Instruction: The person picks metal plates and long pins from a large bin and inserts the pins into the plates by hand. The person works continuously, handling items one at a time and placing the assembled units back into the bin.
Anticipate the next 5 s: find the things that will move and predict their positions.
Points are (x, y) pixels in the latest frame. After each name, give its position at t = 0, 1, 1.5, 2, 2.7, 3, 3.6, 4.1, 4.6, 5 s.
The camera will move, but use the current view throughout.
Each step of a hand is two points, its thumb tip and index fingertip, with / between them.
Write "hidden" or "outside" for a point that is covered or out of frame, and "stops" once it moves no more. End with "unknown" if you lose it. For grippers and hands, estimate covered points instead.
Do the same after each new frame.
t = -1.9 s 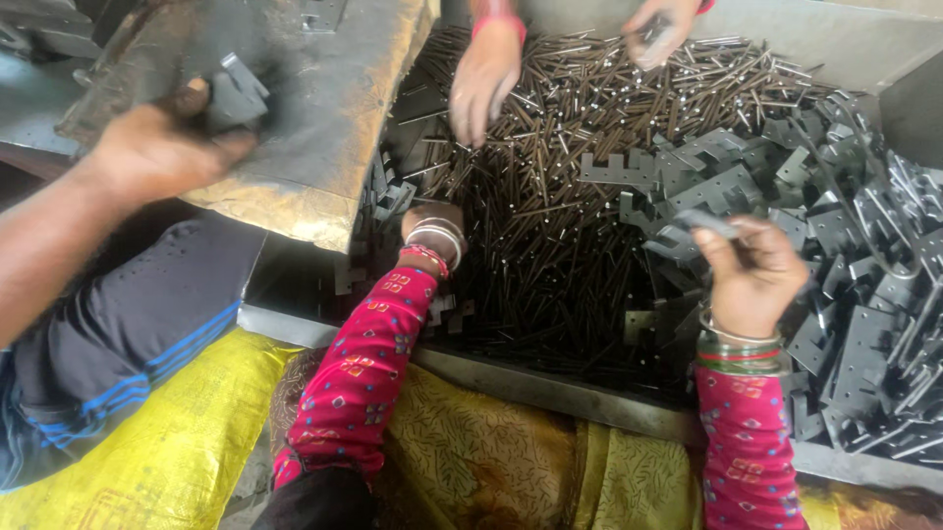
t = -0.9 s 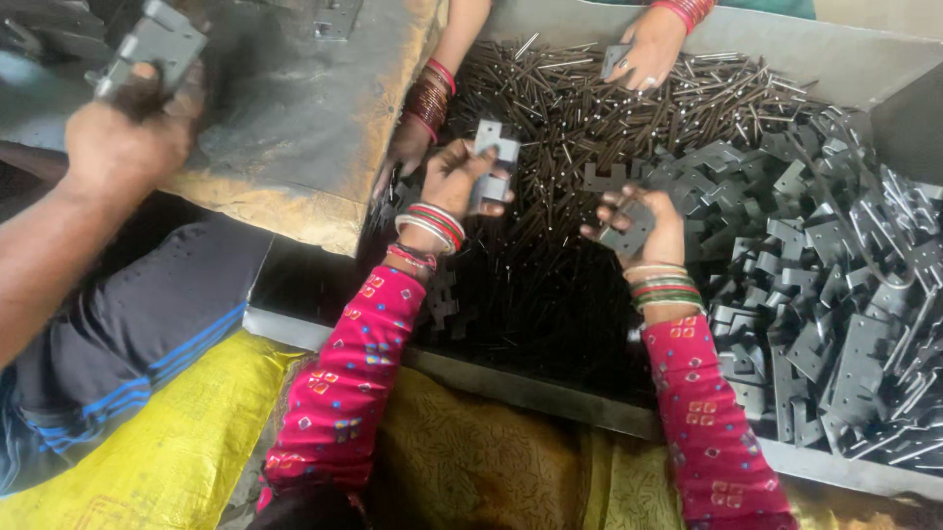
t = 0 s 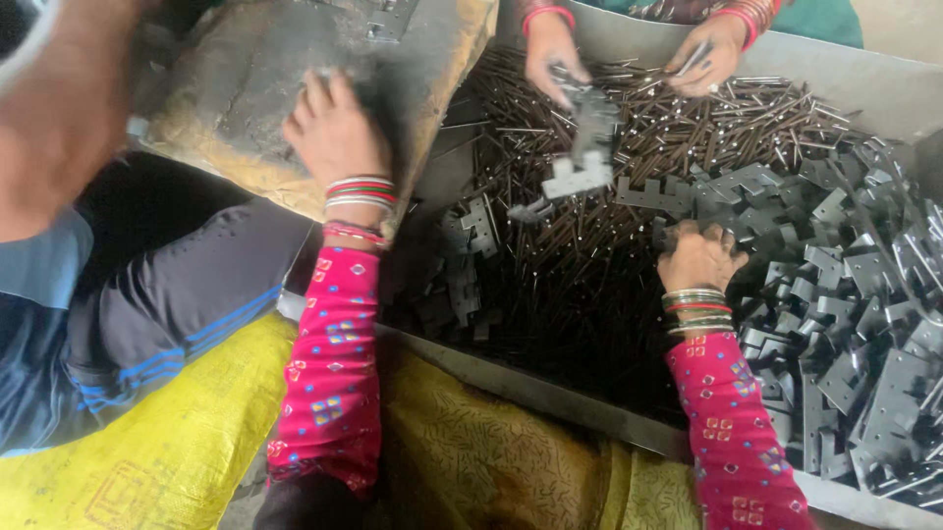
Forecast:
notched metal hinge plate: (346, 81) (357, 115) (357, 115) (357, 115) hidden hidden hidden hidden hidden hidden
notched metal hinge plate: (324, 78) (336, 112) (336, 112) (336, 112) hidden hidden hidden hidden hidden hidden
notched metal hinge plate: (669, 236) (637, 227) (738, 207) (608, 220) (345, 113) (345, 113) hidden hidden hidden hidden
notched metal hinge plate: hidden (542, 243) (552, 166) (581, 224) (318, 121) hidden hidden hidden hidden hidden
notched metal hinge plate: hidden hidden hidden hidden (655, 223) (736, 255) (582, 249) (704, 237) (627, 219) (572, 163)
notched metal hinge plate: hidden hidden hidden hidden hidden hidden hidden (542, 146) (592, 231) (534, 154)
long metal pin: hidden (625, 241) (666, 232) hidden hidden hidden hidden hidden hidden hidden
left hand: (348, 102)/(330, 60) (518, 243)/(515, 246) (535, 161)/(534, 158) (590, 243)/(575, 239) (475, 138)/(464, 113) (516, 222)/(495, 232) (496, 217)/(480, 218) (509, 120)/(548, 153) (591, 249)/(598, 223) (525, 153)/(541, 146)
right hand: (665, 255)/(682, 231) (631, 252)/(639, 234) (715, 202)/(708, 213) (624, 225)/(604, 231) (695, 213)/(690, 214) (782, 218)/(755, 231) (586, 257)/(589, 250) (728, 203)/(712, 210) (621, 231)/(601, 232) (665, 261)/(693, 253)

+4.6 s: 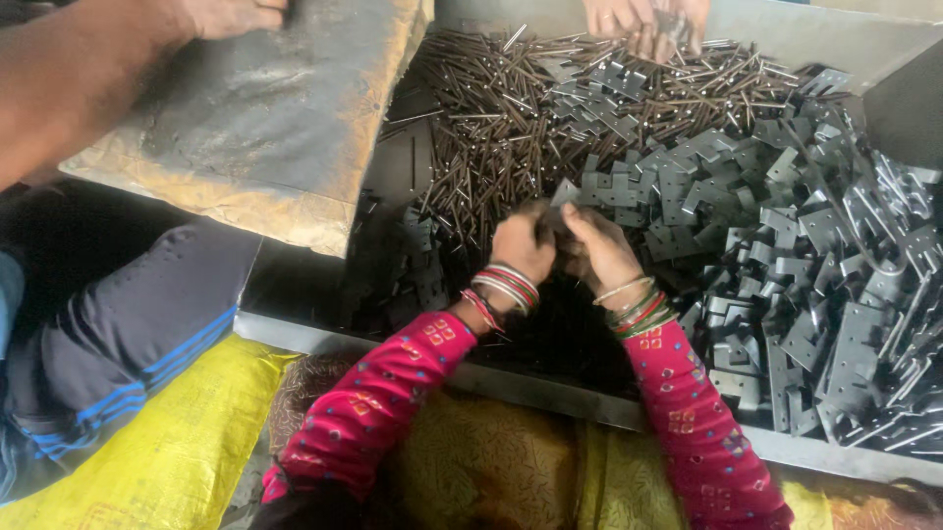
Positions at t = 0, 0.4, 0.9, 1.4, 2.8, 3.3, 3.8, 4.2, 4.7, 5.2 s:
notched metal hinge plate: (567, 202) (484, 153) (232, 82) (243, 107) (243, 107) hidden hidden hidden hidden hidden
notched metal hinge plate: (550, 215) (477, 143) (367, 133) (256, 123) hidden hidden hidden hidden hidden hidden
notched metal hinge plate: hidden hidden (652, 226) (651, 228) (697, 215) (587, 209) (639, 237) (566, 193) (294, 108) (273, 139)
notched metal hinge plate: hidden hidden hidden (436, 206) (488, 187) (488, 195) (502, 196) (548, 201) (449, 179) (248, 135)
notched metal hinge plate: hidden hidden hidden hidden hidden hidden hidden hidden (598, 246) (632, 216)
left hand: (549, 233)/(553, 206) (464, 144)/(481, 134) (245, 100)/(228, 57) (474, 211)/(457, 187) (487, 164)/(487, 157) (501, 182)/(500, 172) (508, 170)/(508, 169) (549, 220)/(537, 213) (296, 113)/(257, 67) (460, 261)/(457, 259)
right hand: (574, 213)/(556, 216) (624, 237)/(651, 225) (640, 262)/(665, 237) (635, 254)/(667, 245) (747, 192)/(742, 202) (569, 222)/(591, 219) (661, 191)/(642, 200) (605, 210)/(581, 208) (602, 269)/(602, 238) (650, 203)/(651, 198)

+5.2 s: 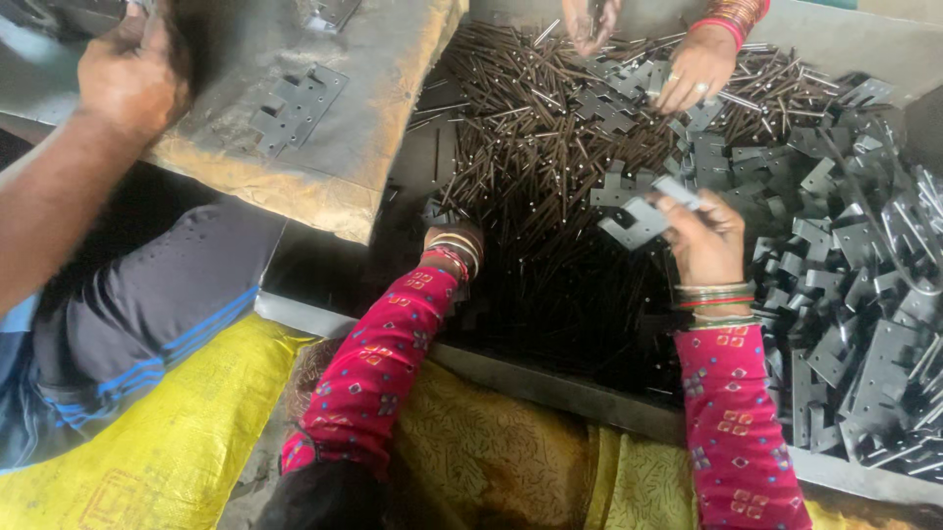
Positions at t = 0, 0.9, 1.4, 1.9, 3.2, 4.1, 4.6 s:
notched metal hinge plate: (648, 213) (693, 205) (591, 237) (565, 189) (315, 111) stops
notched metal hinge plate: hidden (503, 163) (577, 229) (545, 180) (301, 107) stops
notched metal hinge plate: hidden hidden hidden hidden (698, 216) (553, 231) (644, 203)
notched metal hinge plate: hidden hidden hidden hidden hidden (538, 190) (521, 177)
left hand: (471, 252)/(469, 251) (500, 154)/(500, 139) (575, 253)/(569, 214) (540, 195)/(549, 166) (439, 239)/(437, 238) (519, 175)/(526, 165) (515, 164)/(511, 159)
right hand: (670, 200)/(672, 195) (655, 197)/(657, 199) (604, 212)/(576, 215) (694, 215)/(719, 196) (763, 184)/(720, 183) (567, 240)/(574, 229) (626, 192)/(636, 200)

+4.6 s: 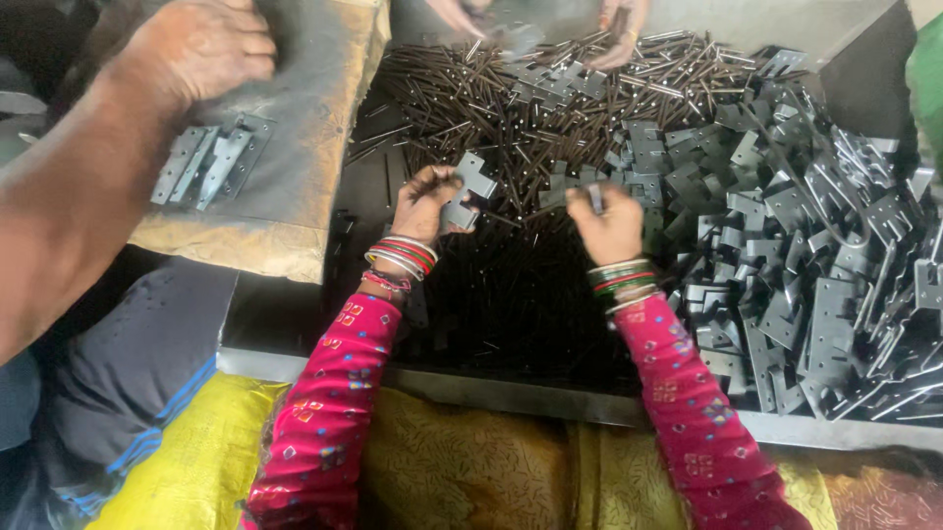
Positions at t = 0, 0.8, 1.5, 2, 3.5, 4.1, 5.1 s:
notched metal hinge plate: (592, 199) (567, 223) (253, 122) (247, 162) (247, 162) (247, 162) hidden
notched metal hinge plate: (469, 191) (520, 207) (230, 116) (224, 167) (224, 167) (224, 167) hidden
notched metal hinge plate: hidden hidden (555, 187) (561, 183) (573, 210) (627, 206) (518, 224)
notched metal hinge plate: hidden hidden hidden hidden (503, 215) (475, 198) (501, 224)
left hand: (457, 182)/(453, 176) (534, 234)/(521, 208) (207, 149)/(199, 116) (332, 130)/(327, 118) (471, 216)/(495, 201) (463, 186)/(467, 185) (488, 231)/(494, 210)
right hand: (569, 192)/(581, 198) (570, 195)/(546, 205) (564, 206)/(567, 179) (567, 205)/(576, 195) (594, 215)/(583, 189) (638, 163)/(635, 167) (526, 235)/(520, 225)

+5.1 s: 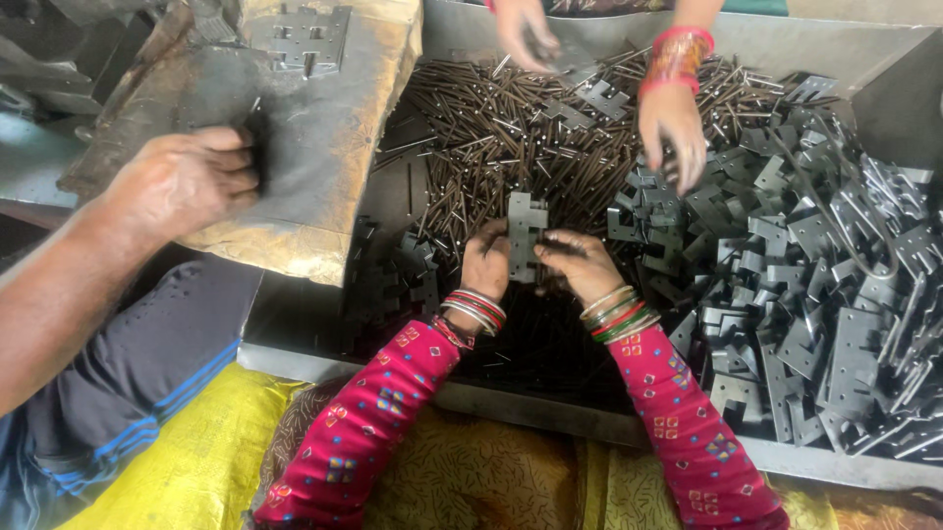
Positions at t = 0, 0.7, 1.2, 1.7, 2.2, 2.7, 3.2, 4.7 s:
notched metal hinge plate: (535, 237) (523, 240) (501, 193) (260, 141) (278, 178) stops
notched metal hinge plate: (519, 236) (508, 234) (491, 189) (380, 182) (268, 175) stops
notched metal hinge plate: hidden hidden (640, 233) (665, 211) (696, 143) (540, 251) (582, 210) (197, 114)
notched metal hinge plate: hidden hidden hidden hidden hidden hidden (476, 210) (175, 124)
long metal pin: hidden hidden hidden hidden hidden (509, 231) (547, 218) hidden
left hand: (505, 242)/(512, 222) (513, 243)/(510, 218) (469, 229)/(488, 186) (301, 158)/(275, 118) (431, 265)/(430, 262) (442, 252)/(436, 249) (446, 176)/(473, 200) (169, 138)/(171, 131)
right hand: (542, 249)/(537, 238) (641, 243)/(646, 227) (623, 263)/(645, 243) (655, 204)/(659, 201) (688, 197)/(689, 182) (531, 259)/(536, 248) (553, 217)/(557, 212) (592, 239)/(619, 229)

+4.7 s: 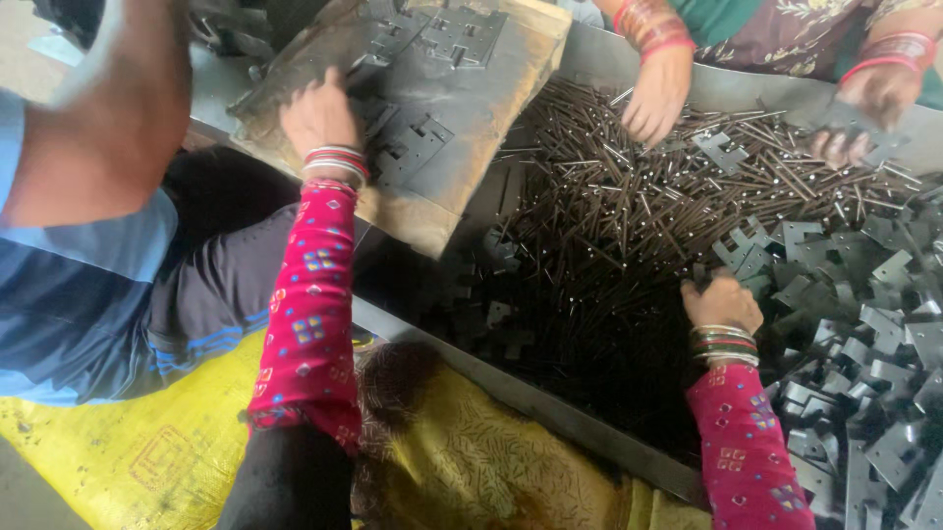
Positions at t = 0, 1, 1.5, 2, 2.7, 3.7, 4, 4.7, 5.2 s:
notched metal hinge plate: (358, 77) (373, 124) (373, 124) (373, 124) (373, 124) hidden hidden hidden hidden
notched metal hinge plate: (342, 81) (357, 121) (357, 121) (357, 121) (357, 121) hidden hidden hidden hidden
notched metal hinge plate: hidden (772, 224) (641, 276) (613, 266) (723, 310) (614, 231) (425, 121) (447, 156) (447, 156)
notched metal hinge plate: hidden hidden hidden (579, 265) (594, 280) (595, 224) (550, 201) (432, 141) (432, 141)
left hand: (334, 92)/(336, 86) (517, 270)/(510, 256) (508, 236)/(508, 243) (565, 248)/(575, 246) (600, 269)/(606, 249) (588, 231)/(596, 204) (426, 139)/(421, 102) (620, 380)/(611, 353) (625, 403)/(615, 377)
right hand: (683, 286)/(714, 284) (793, 264)/(810, 247) (629, 275)/(641, 266) (621, 281)/(626, 265) (735, 274)/(730, 279) (696, 266)/(644, 269) (657, 275)/(630, 282) (674, 280)/(679, 274) outside

